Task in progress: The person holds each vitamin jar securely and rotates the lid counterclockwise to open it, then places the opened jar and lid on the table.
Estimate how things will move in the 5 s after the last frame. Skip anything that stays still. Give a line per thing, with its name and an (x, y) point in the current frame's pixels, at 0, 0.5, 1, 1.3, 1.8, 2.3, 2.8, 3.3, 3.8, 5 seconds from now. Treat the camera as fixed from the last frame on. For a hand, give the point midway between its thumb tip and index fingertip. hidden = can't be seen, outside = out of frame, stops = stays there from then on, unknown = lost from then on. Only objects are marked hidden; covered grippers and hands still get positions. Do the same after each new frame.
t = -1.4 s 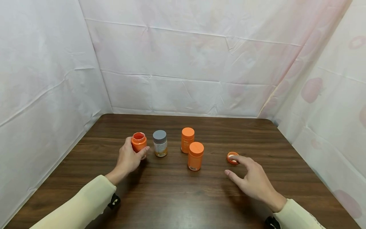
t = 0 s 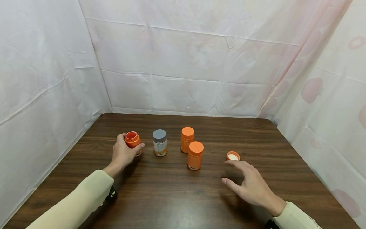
left hand: (132, 140) (132, 134) (140, 134) (148, 139) (155, 146) (156, 145) (158, 144) (158, 142) (159, 142) (164, 148)
right hand: (223, 172) (223, 170) (222, 170) (221, 171) (220, 173) (218, 176) (216, 178) stops

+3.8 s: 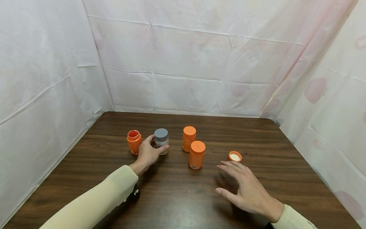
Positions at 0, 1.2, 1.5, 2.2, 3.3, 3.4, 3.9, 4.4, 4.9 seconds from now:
gray vitamin jar with white label: (162, 144) (165, 151) (167, 154) (169, 161) (179, 171) (180, 172) (184, 175) (189, 180) (192, 182)
gray lid with orange interior: (161, 134) (165, 139) (167, 143) (174, 151) (188, 164) (189, 166) (195, 170) (200, 174) (205, 178)
left hand: (160, 141) (166, 147) (169, 151) (174, 159) (185, 173) (186, 174) (191, 178) (195, 182) (199, 186)
right hand: (216, 179) (216, 180) (216, 179) (215, 180) (213, 178) (213, 179) (211, 178) (210, 177) (207, 178)

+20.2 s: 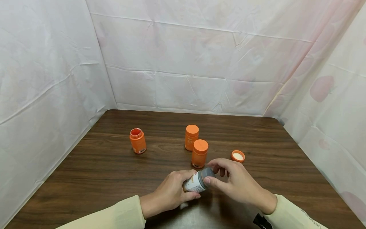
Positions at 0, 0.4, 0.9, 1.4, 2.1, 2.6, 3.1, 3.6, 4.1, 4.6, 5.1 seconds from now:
gray vitamin jar with white label: (194, 183) (194, 183) (194, 183) (194, 183) (196, 182) (196, 182) (196, 182) (196, 181) (196, 181) (194, 178) (187, 169)
gray lid with orange interior: (207, 176) (207, 176) (208, 176) (209, 177) (213, 176) (221, 174) (222, 173) (225, 170) (228, 168) (230, 167) (236, 165)
left hand: (200, 190) (200, 191) (200, 191) (200, 191) (200, 190) (200, 189) (200, 189) (200, 189) (200, 188) (198, 184) (192, 175)
right hand: (206, 175) (207, 176) (206, 179) (208, 180) (213, 179) (220, 177) (221, 176) (227, 173) (228, 171) (229, 170) (234, 167)

